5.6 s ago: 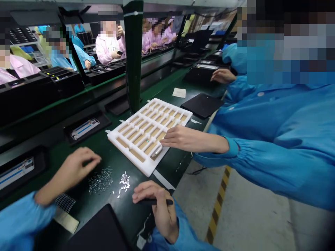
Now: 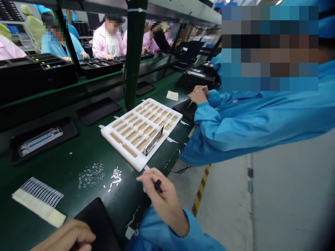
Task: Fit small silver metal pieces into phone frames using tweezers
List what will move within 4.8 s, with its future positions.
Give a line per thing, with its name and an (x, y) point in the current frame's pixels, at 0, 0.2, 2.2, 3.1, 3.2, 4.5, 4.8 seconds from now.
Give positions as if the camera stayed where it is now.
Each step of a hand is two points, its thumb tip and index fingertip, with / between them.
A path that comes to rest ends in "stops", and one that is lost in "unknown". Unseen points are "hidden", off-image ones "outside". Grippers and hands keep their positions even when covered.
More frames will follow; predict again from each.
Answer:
black tweezers: (158, 185) (143, 191) (133, 209) (104, 217) (104, 216) (103, 227) (109, 221)
phone frame with blue strips: (153, 141) (153, 141) (86, 248) outside (88, 250) outside outside
right hand: (143, 175)/(136, 183) (160, 174)/(135, 189) (116, 218)/(113, 219) (95, 223)/(93, 225) (95, 223)/(93, 226) (94, 233)/(87, 231) (99, 228)/(91, 226)

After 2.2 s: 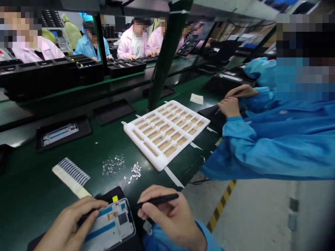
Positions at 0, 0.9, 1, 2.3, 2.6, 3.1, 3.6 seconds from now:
black tweezers: (159, 200) (126, 202) (126, 202) (126, 211) (132, 207) (137, 213) hidden
left hand: (99, 212)/(106, 204) (108, 207)/(113, 205) (108, 207)/(113, 206) (92, 198)/(92, 192) (84, 186)/(83, 184) (78, 210)/(89, 199) (98, 233)/(105, 217)
right hand: (141, 204)/(138, 204) (118, 205)/(116, 207) (118, 205)/(116, 207) (117, 213)/(111, 210) (123, 210)/(116, 206) (131, 211)/(117, 203) (120, 214)/(114, 219)

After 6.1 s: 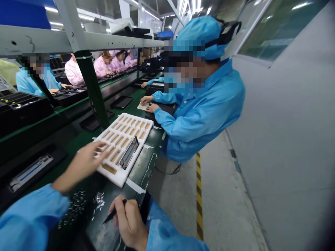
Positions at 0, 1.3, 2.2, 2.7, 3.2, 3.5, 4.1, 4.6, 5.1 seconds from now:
black tweezers: (114, 212) (98, 220) (103, 213) (102, 214) (97, 228) outside outside outside outside
phone frame with blue strips: (129, 153) hidden hidden hidden outside outside outside outside outside
right hand: (118, 196)/(107, 213) (93, 223)/(87, 222) (89, 221)/(96, 219) (91, 221)/(93, 221) (83, 241)/(83, 243) outside outside outside outside

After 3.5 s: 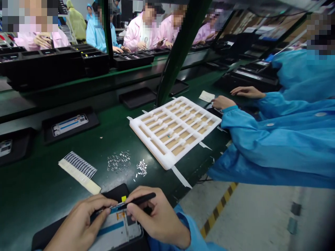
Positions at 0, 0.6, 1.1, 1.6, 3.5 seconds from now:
black tweezers: (136, 201) (136, 201) (139, 206) (137, 213) (140, 218)
left hand: (111, 207)/(118, 203) (114, 206)/(117, 208) (116, 205)/(118, 204) (112, 208)/(118, 199) (107, 216)/(108, 206)
right hand: (126, 206)/(122, 205) (126, 204)/(122, 205) (129, 210)/(123, 206) (127, 213)/(121, 208) (129, 203)/(123, 208)

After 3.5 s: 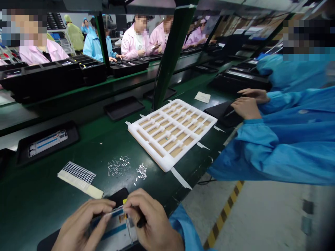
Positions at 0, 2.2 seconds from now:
black tweezers: (141, 221) (166, 192)
right hand: (129, 206)/(124, 212) (177, 184)/(151, 186)

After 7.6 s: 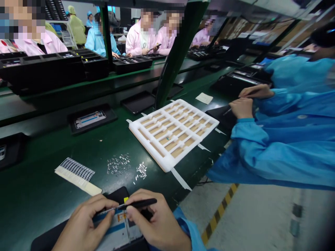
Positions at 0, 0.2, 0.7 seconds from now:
black tweezers: (136, 204) (137, 205) (140, 210)

